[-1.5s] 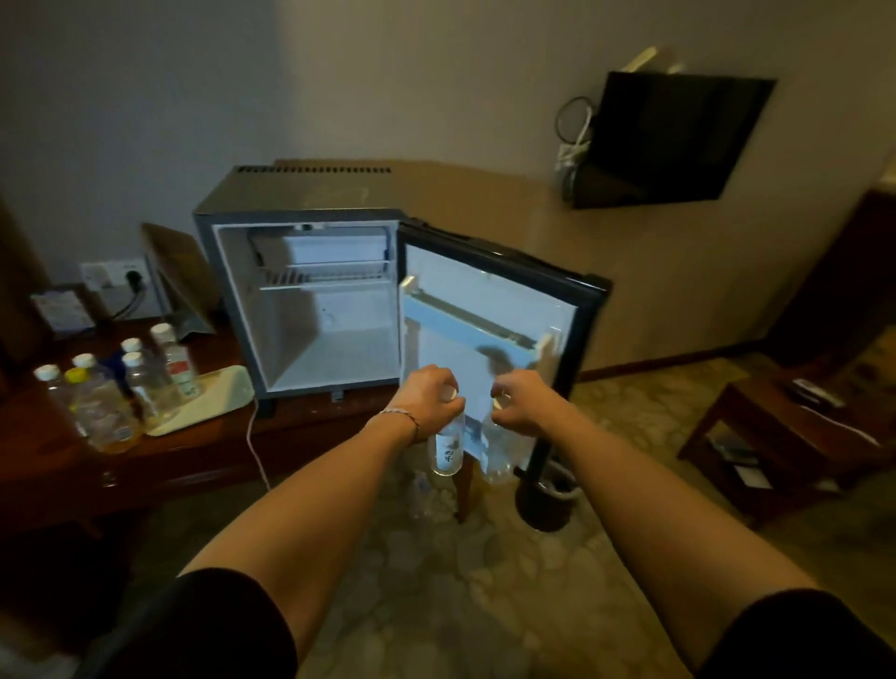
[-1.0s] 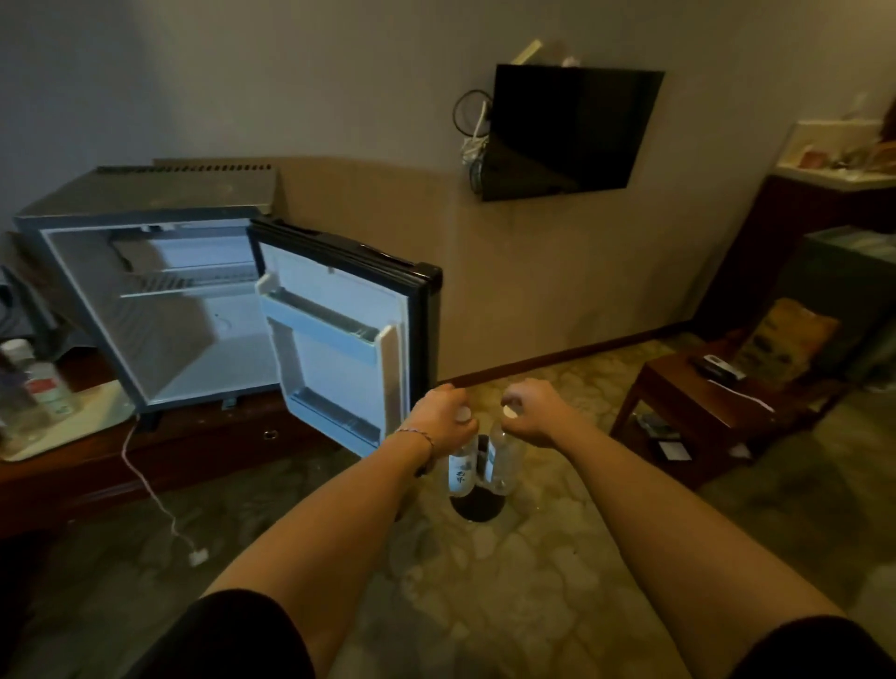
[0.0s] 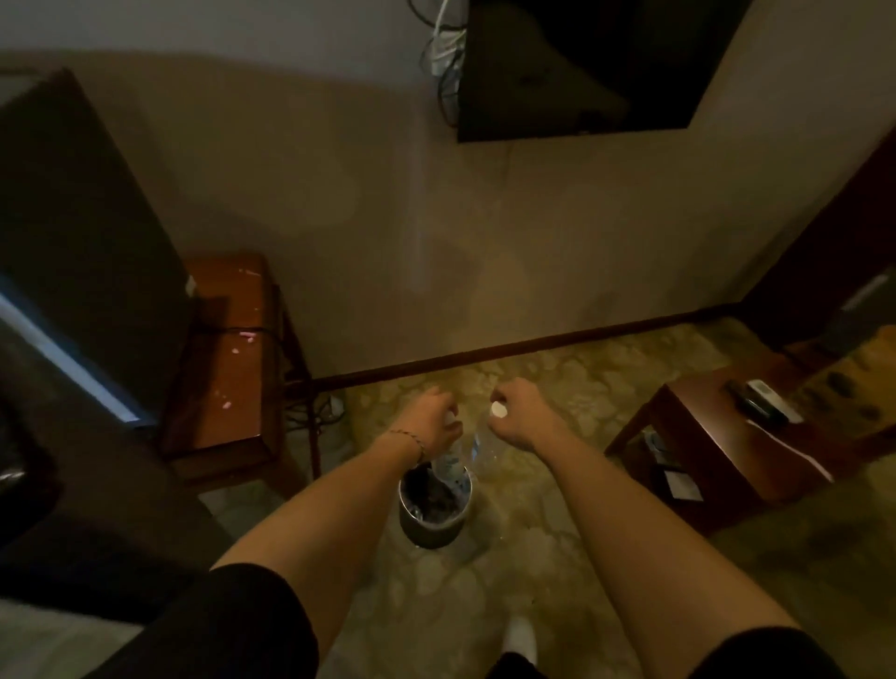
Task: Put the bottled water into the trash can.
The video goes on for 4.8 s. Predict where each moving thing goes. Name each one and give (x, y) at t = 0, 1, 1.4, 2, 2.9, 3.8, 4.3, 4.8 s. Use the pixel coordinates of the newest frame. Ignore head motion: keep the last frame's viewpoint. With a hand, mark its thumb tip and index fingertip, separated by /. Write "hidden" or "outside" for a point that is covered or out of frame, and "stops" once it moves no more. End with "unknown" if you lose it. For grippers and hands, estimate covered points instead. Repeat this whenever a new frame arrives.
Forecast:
clear bottle with white label: (448, 459) (431, 497) (432, 492) (433, 480) hidden hidden hidden hidden
clear bottle with blue label: (486, 441) (444, 491) (443, 496) (449, 483) hidden hidden hidden hidden
left hand: (462, 422)/(454, 414) (430, 484)/(427, 478) (432, 485)/(427, 479) (427, 467)/(419, 462) outside outside outside outside
right hand: (488, 417)/(494, 404) (440, 484)/(440, 475) (443, 489)/(441, 475) (454, 464)/(456, 456) outside/(290, 638) outside outside outside

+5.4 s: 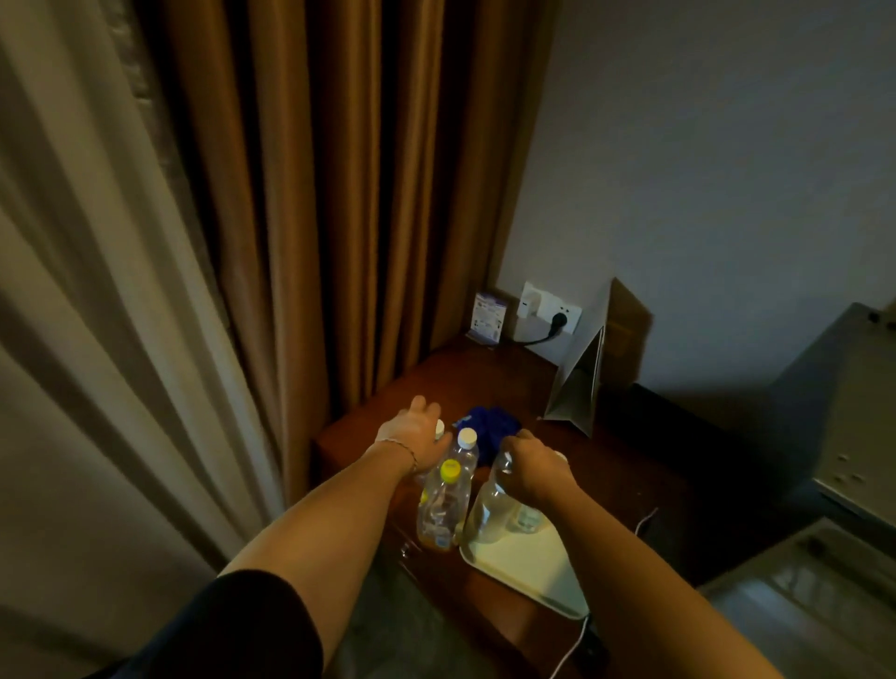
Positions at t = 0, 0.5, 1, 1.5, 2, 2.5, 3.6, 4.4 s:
clear bottle with white cap: (431, 455) (430, 466) (405, 473) (408, 551) outside outside hidden hidden
clear bottle with blue label: (491, 504) (492, 508) (485, 521) (517, 607) outside outside hidden hidden
left hand: (450, 432)/(436, 414) (443, 435)/(442, 423) (417, 445)/(419, 437) (432, 516)/(433, 504) outside outside unknown
right hand: (493, 471)/(498, 455) (499, 484)/(495, 473) (492, 499)/(488, 484) (523, 598)/(522, 567) outside outside unknown

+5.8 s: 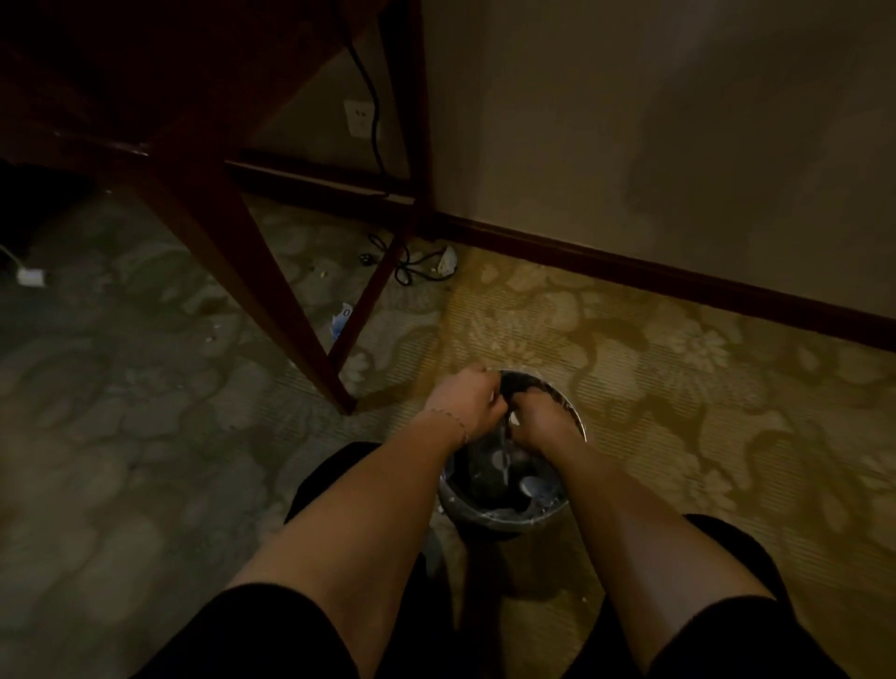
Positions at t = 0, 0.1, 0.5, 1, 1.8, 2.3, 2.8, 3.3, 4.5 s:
left hand: (503, 396)/(491, 393) (501, 408)/(490, 403) (492, 421)/(485, 408) unknown
right hand: (505, 428)/(506, 415) (506, 427)/(506, 413) (530, 438)/(536, 421) unknown

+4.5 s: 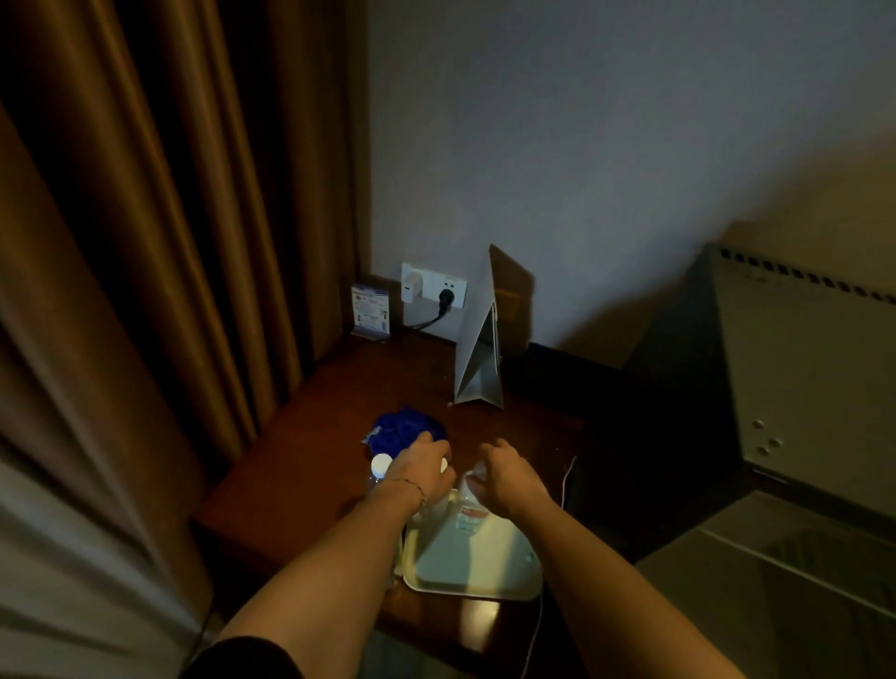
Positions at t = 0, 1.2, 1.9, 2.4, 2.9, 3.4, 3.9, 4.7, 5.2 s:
clear bottle with white cap: (437, 493) outside outside outside outside outside outside hidden hidden
clear bottle with red label: (473, 504) outside hidden hidden outside outside outside hidden hidden
left hand: (452, 466)/(448, 459) outside unknown
right hand: (469, 476)/(479, 463) outside unknown

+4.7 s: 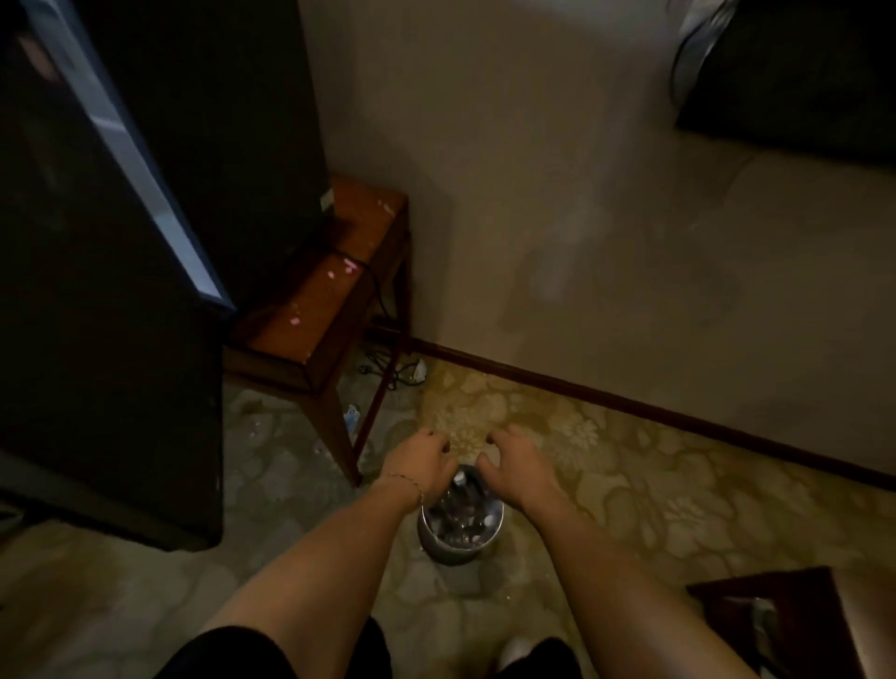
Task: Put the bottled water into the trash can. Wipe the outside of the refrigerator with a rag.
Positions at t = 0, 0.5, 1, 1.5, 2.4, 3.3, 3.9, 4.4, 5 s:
blue rag: (16, 175) (16, 175) (16, 175) (16, 175) (16, 175) (16, 175) (16, 175) outside (16, 188)
left hand: (455, 453)/(447, 445) (348, 571)/(338, 551) outside outside outside outside outside outside outside
right hand: (479, 450)/(487, 435) (364, 567)/(382, 524) outside outside outside outside outside outside outside/(6, 163)

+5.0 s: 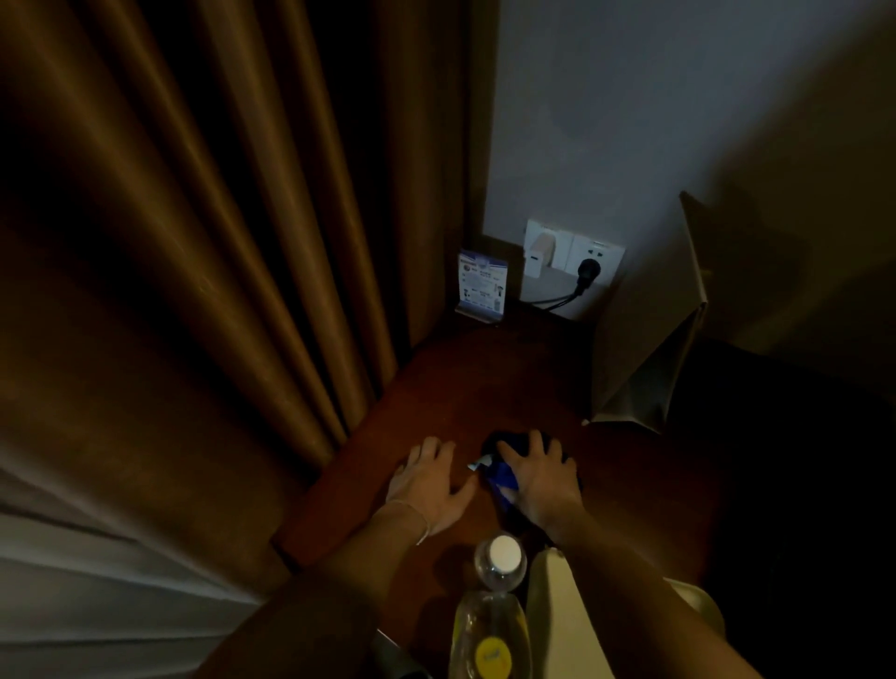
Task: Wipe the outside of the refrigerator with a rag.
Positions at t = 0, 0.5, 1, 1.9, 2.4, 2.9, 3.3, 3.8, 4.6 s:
blue rag: (507, 476) (606, 515) outside hidden hidden hidden hidden hidden hidden
left hand: (474, 474)/(452, 438) (523, 469)/(490, 423) outside/(664, 599) unknown
right hand: (504, 484)/(502, 441) (584, 501)/(590, 440) outside/(764, 678) unknown

